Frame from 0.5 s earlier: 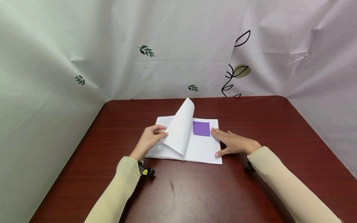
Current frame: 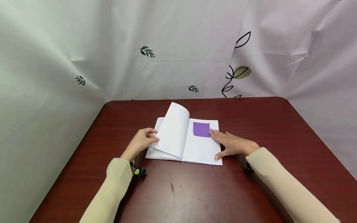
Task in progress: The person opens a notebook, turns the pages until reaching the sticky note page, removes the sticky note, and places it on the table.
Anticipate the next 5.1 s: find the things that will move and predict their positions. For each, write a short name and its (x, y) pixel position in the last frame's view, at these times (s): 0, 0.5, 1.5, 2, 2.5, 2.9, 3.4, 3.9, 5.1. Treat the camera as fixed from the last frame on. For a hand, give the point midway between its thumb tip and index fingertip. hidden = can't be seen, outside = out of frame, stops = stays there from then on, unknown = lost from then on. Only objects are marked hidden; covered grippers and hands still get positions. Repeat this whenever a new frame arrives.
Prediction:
purple sticky note: (201, 129) (201, 129) (201, 129) (201, 129) (201, 129) (201, 129) (201, 129) (193, 126) (194, 127)
left hand: (155, 138) (149, 143) (147, 148) (147, 149) (147, 149) (145, 153) stops

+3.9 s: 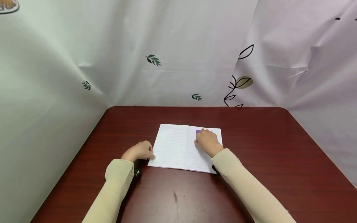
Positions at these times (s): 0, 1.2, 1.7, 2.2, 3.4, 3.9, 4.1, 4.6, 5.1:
purple sticky note: (199, 133) (199, 133) (201, 133) (205, 134) (218, 130) (223, 128) (226, 127) (228, 127) (232, 130)
right hand: (197, 142) (201, 137) (202, 135) (206, 132) (222, 128) (228, 127) (229, 126) (231, 125) (234, 129)

